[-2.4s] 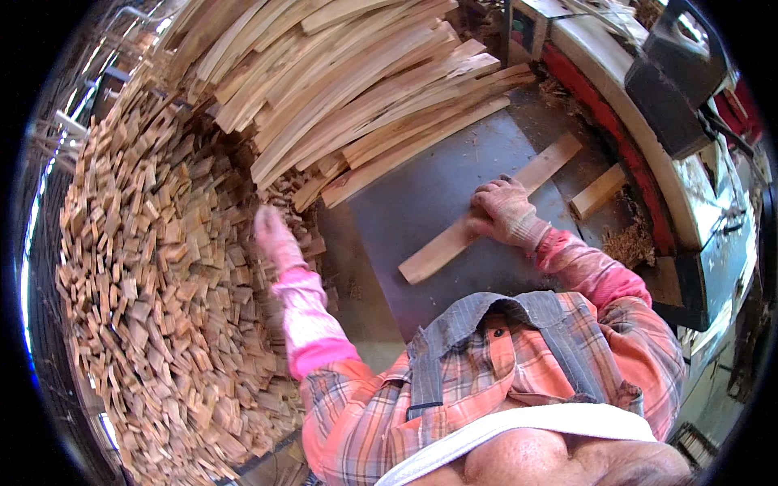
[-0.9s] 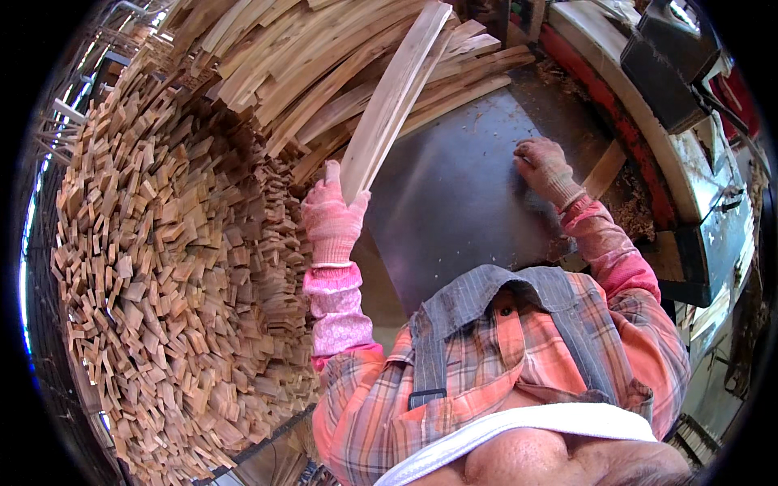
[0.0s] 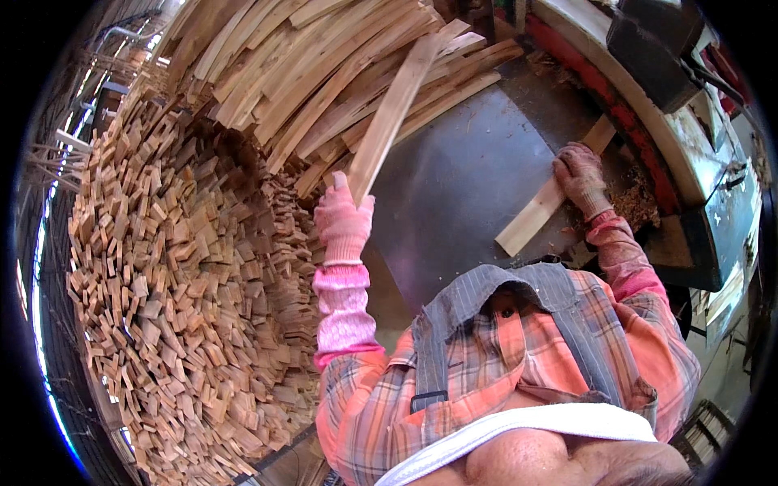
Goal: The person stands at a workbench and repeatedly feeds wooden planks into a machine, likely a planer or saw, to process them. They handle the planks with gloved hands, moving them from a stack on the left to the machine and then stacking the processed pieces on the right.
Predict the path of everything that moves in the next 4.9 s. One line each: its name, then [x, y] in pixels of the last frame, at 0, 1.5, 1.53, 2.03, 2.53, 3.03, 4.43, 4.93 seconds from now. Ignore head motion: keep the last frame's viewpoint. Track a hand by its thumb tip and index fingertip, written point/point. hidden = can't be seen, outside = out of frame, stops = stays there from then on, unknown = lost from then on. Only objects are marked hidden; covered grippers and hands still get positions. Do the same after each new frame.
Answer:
wooden plank: [554, 188] [606, 157] [606, 157] [606, 157] [606, 157] [606, 157] hidden hidden
wooden plank: [393, 113] [481, 137] [486, 144] [533, 188] [542, 180] [558, 150] [578, 168] [599, 146]
left hand: [368, 201]/[339, 175] [452, 185]/[434, 159] [461, 189]/[444, 164] [337, 143]/[326, 114] [476, 228]/[469, 177] [464, 215]/[471, 186] [351, 186]/[324, 164] [352, 190]/[336, 172]
right hand: [555, 162]/[558, 157] [517, 154]/[514, 132] [507, 155]/[504, 133] [534, 167]/[541, 163] [527, 153]/[536, 157] [518, 139]/[526, 140] [562, 156]/[564, 152] [512, 180]/[511, 174]

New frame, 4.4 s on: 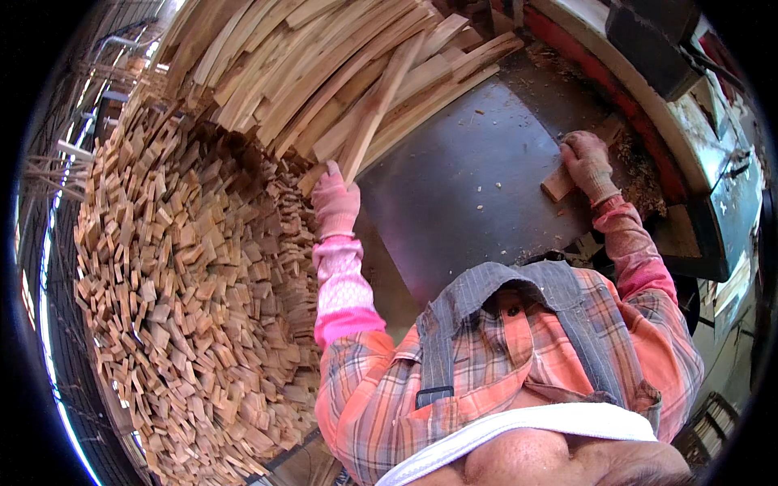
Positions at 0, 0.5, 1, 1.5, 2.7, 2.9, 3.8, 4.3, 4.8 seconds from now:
wooden plank: [581, 159] [601, 136] [601, 136] hidden hidden hidden hidden hidden hidden
wooden plank: [379, 106] [385, 107] [416, 128] [550, 175] [584, 156] [592, 158] [623, 144] hidden hidden
wooden plank: hidden hidden hidden [438, 91] [439, 95] [446, 109] [541, 182] [538, 169] [540, 170]
left hand: [355, 186]/[328, 165] [356, 189]/[340, 172] [359, 202]/[357, 186] [368, 148]/[342, 117] [394, 149]/[373, 120] [417, 169]/[394, 139] [378, 165]/[350, 150] [486, 246]/[481, 204] [489, 240]/[488, 205]
right hand: [565, 148]/[567, 144] [516, 174]/[515, 168] [482, 178]/[482, 167] [554, 155]/[555, 149] [575, 133]/[580, 130] [590, 128]/[595, 121] [532, 150]/[542, 152] [529, 146]/[539, 151] [537, 143]/[545, 143]

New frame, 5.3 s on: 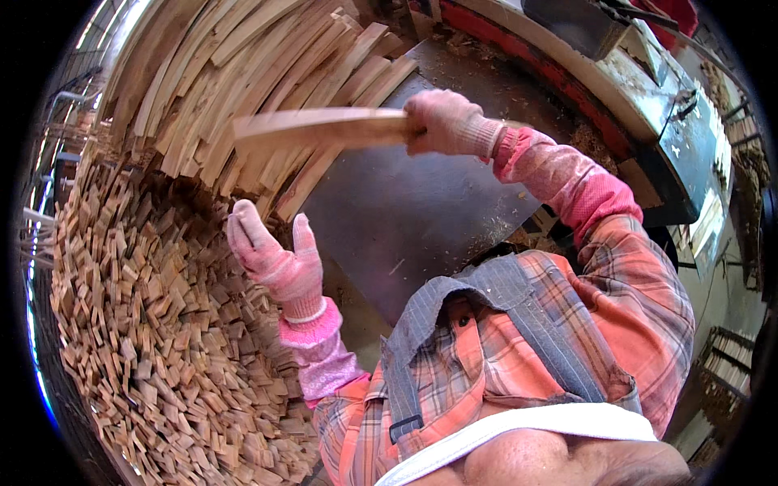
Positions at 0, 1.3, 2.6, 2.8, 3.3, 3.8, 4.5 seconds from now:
wooden plank: [383, 128] [501, 138] [546, 119] hidden hidden hidden hidden
wooden plank: [340, 146] [340, 146] [433, 170] [464, 163] [513, 154] [535, 119] hidden
wooden plank: [319, 103] [319, 103] [319, 103] [319, 103] [334, 102] [407, 151] [502, 162]
wooden plank: hidden hidden [300, 143] [300, 143] [300, 143] [300, 143] [323, 136]
left hand: [314, 217]/[266, 197] [476, 191]/[464, 167] [387, 243]/[380, 216] [317, 186]/[294, 169] [314, 180]/[298, 166] [352, 224]/[371, 218] [276, 221]/[258, 205]
right hand: [417, 151]/[418, 131] [476, 142]/[479, 136] [417, 181]/[421, 172] [455, 161]/[461, 157] [511, 125]/[515, 123] [466, 144]/[461, 129] [489, 134]/[503, 128]

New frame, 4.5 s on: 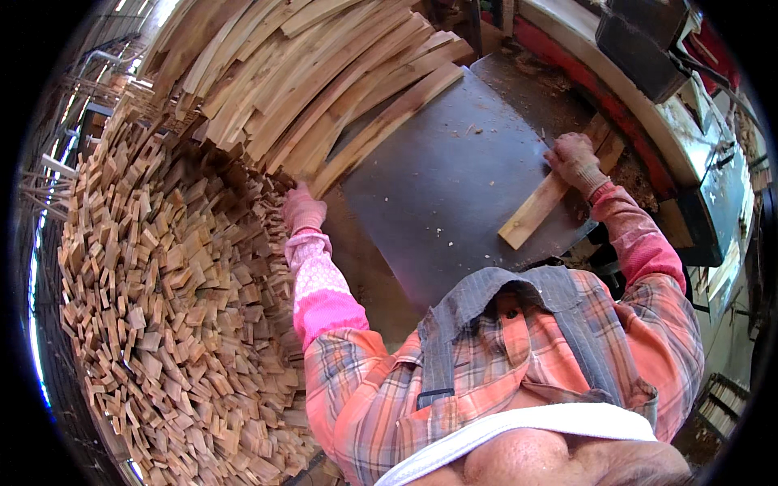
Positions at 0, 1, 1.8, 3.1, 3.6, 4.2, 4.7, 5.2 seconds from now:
wooden plank: [554, 185] [604, 152] hidden hidden hidden hidden hidden hidden
wooden plank: [384, 129] [540, 186] [540, 149] hidden hidden hidden hidden hidden
bunch of wooden planks: hidden hidden [224, 16] [252, 62] [345, 120] [403, 181] [390, 213] [409, 214]
left hand: [319, 208]/[301, 189] [437, 193]/[413, 157] [183, 90]/[178, 114] [201, 145]/[193, 131] [225, 181]/[224, 164] [297, 247]/[309, 228] [291, 233]/[303, 224] [230, 161]/[244, 158]
right hand: [546, 155]/[559, 152] [543, 149]/[551, 145] outside outside [451, 96]/[436, 71] [487, 152]/[476, 135] [418, 165]/[399, 143] outside

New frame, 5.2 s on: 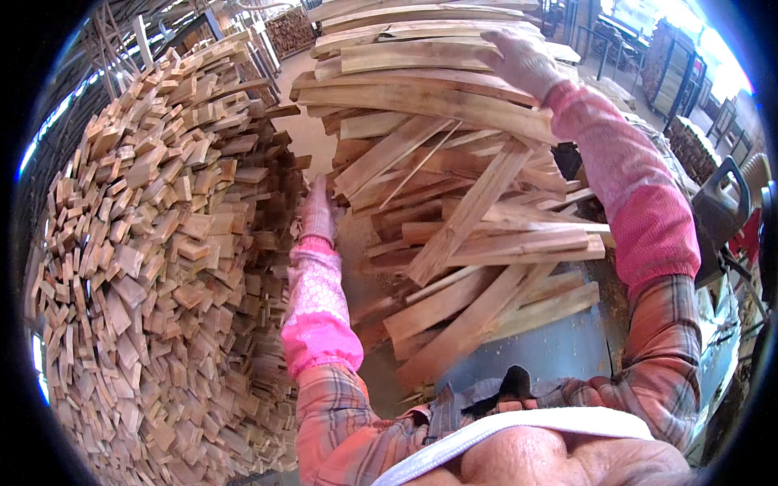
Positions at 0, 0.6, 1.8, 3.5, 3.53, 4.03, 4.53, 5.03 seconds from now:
bunch of wooden planks: [474, 304] [474, 304] [474, 304] [474, 304] [474, 304] [474, 304] [503, 321] [635, 402]
bunch of wooden planks: [425, 83] [420, 104] [446, 166] [666, 302] stops
wooden plank: hidden hidden hidden [523, 231] [522, 229] [517, 241] [517, 241] [563, 225]
wooden plank: hidden hidden hidden [554, 275] [554, 275] [554, 275] [554, 275] [541, 258]
left hand: [320, 173]/[330, 177] [327, 168]/[328, 164] [316, 137]/[322, 138] [441, 300]/[448, 258] [442, 304]/[449, 262] [450, 385]/[450, 383] [400, 332]/[386, 346] [465, 267]/[455, 226]
right hand: [480, 54]/[486, 35] [444, 32]/[455, 41] [470, 67]/[476, 58] [530, 338]/[529, 330] [527, 348]/[526, 339] [544, 310]/[534, 316] [528, 293]/[524, 292] [543, 262]/[536, 263]

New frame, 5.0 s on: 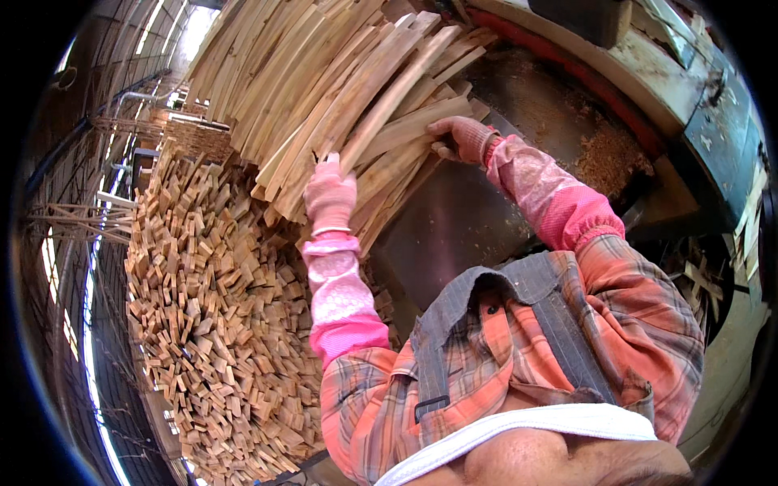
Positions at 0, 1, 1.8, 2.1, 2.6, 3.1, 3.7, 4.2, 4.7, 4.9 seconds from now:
wooden plank: [395, 95] [512, 166] [534, 143] [534, 143] [534, 143] [534, 143] hidden hidden hidden hidden
wooden plank: [411, 128] [413, 129] [395, 151] [393, 152] [480, 190] [521, 164] [557, 146] [557, 146] hidden hidden
wooden plank with dark knot: [350, 103] [350, 103] [359, 112] [367, 118] [373, 119] [440, 123] [491, 181] [537, 170] [556, 161] [571, 137]
wooden plank: hidden hidden hidden hidden hidden [351, 122] [351, 122] [374, 92] [459, 162] [479, 185]
left hand: [352, 176]/[328, 156] [366, 170]/[333, 144] [322, 177]/[310, 158] [335, 192]/[304, 160] [338, 189]/[316, 155] [404, 220]/[399, 193] [454, 240]/[439, 210] [322, 170]/[315, 155] [401, 231]/[402, 223] [428, 231]/[428, 227]
right hand: [428, 127]/[428, 131] [482, 176]/[495, 173] [442, 160]/[421, 128] [419, 147]/[408, 135] [521, 166]/[501, 152] [500, 174]/[509, 167] [465, 180]/[472, 170] [527, 152]/[539, 148] [541, 129]/[542, 120] [488, 160]/[487, 150]

